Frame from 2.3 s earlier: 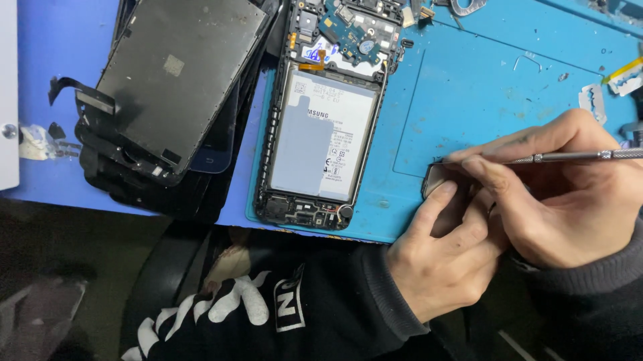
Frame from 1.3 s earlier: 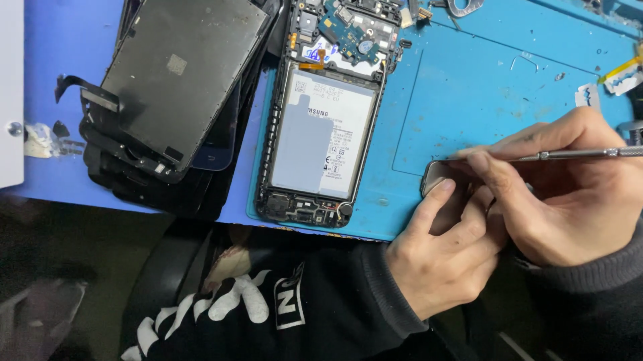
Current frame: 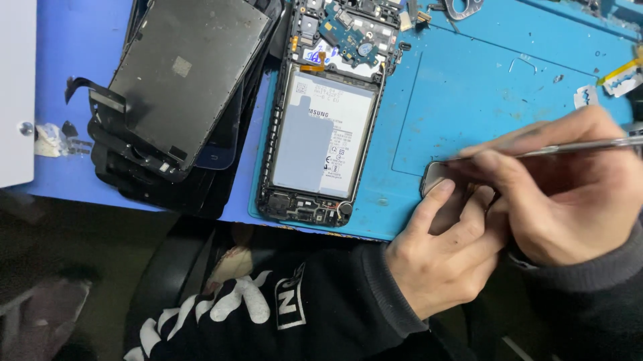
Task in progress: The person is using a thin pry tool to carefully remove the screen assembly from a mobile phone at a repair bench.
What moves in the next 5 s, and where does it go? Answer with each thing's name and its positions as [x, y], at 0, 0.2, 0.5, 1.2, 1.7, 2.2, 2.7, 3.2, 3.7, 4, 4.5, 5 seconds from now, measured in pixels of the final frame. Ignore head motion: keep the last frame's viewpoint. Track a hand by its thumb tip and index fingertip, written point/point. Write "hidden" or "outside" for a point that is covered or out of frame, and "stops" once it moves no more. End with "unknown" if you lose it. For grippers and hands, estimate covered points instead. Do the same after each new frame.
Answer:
grey phone screen assembly with orange flex cable: [461, 203] [496, 208] [500, 212] [540, 256] [608, 349] [567, 355] [549, 321] [541, 319] [533, 308] [537, 310] [538, 319] [538, 323]
thin metal pry tool: [571, 147] [611, 174] outside outside outside outside outside outside outside outside outside outside
left hand: [492, 248]/[495, 222] [497, 241]/[512, 206] [527, 270]/[569, 217] [627, 349]/[629, 224] outside outside [557, 343]/[610, 318] [546, 333]/[590, 294] [536, 307]/[563, 268] [540, 307]/[562, 270] [542, 312]/[562, 278] [545, 315]/[561, 280]
right hand: [495, 153]/[514, 155] [627, 174]/[592, 169] outside/[626, 220] outside outside outside outside [640, 240]/outside [619, 245]/[618, 259] [607, 252]/[604, 267] [607, 263]/[618, 287] [601, 265]/[614, 289]

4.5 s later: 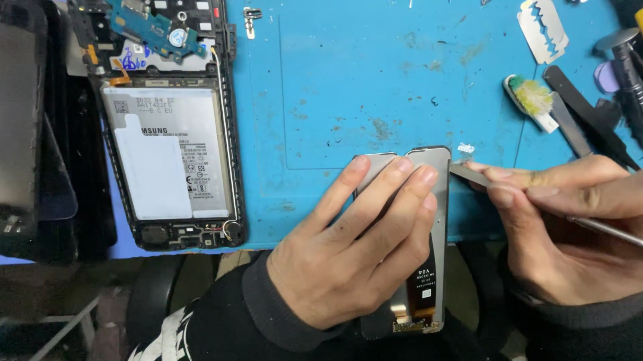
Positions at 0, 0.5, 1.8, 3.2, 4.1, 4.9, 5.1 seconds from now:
thin metal pry tool: [590, 224] [586, 232] [551, 277] [560, 271] [564, 259] [566, 262] [570, 255]
right hand: [507, 174]/[521, 197] [502, 177]/[516, 200] [489, 212]/[485, 201] [489, 210]/[480, 201] [481, 196]/[510, 196] [484, 196]/[529, 202] [483, 196]/[525, 205]

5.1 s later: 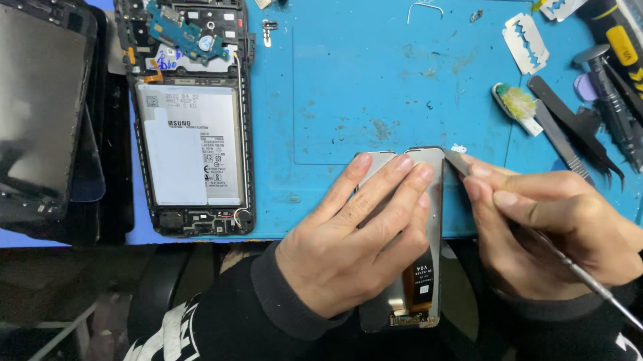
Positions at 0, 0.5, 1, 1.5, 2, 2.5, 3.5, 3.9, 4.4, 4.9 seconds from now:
grey phone screen assembly with orange flex cable: [401, 239] [400, 242] [399, 243] [400, 245] [399, 244] [401, 246] [391, 232] stops
thin metal pry tool: [554, 249] [558, 244] [563, 235] [576, 222] [580, 200] [581, 201] [574, 155] [590, 164] [564, 160] [577, 153]
left hand: [410, 233]/[420, 203] [412, 235]/[422, 204] [412, 235]/[422, 205] [413, 230]/[420, 208] [413, 229]/[418, 210] [414, 235]/[422, 208] [398, 224]/[427, 193] [394, 219]/[425, 192] [400, 220]/[425, 190] [399, 221]/[426, 191]
right hand: [476, 197]/[513, 204] [476, 194]/[514, 207] [484, 181]/[529, 204] [487, 174]/[535, 195] [494, 162]/[533, 174] [499, 157]/[535, 168] [493, 140]/[521, 142] [501, 136]/[518, 138] [476, 134]/[520, 137] [486, 138]/[499, 147]

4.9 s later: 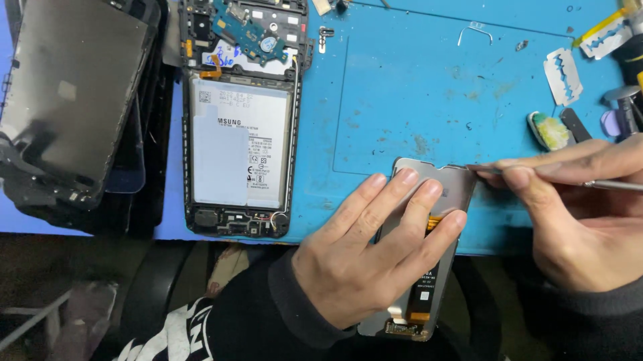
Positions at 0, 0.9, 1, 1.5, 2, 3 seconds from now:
grey phone screen assembly with orange flex cable: [416, 250] [417, 250] [417, 249] [418, 254] [420, 256] [425, 262]
thin metal pry tool: [601, 183] [593, 177] [599, 178] [602, 186] [604, 190] [612, 197]
left hand: [423, 238]/[453, 210] [422, 236]/[452, 213] [423, 237]/[453, 212] [425, 242]/[455, 217] [431, 245]/[462, 219] [426, 255]/[467, 225]
right hand: [511, 162]/[523, 172] [505, 159]/[533, 162] [508, 158]/[513, 171] [516, 161]/[548, 165] [514, 166]/[559, 176] [522, 170]/[569, 179]

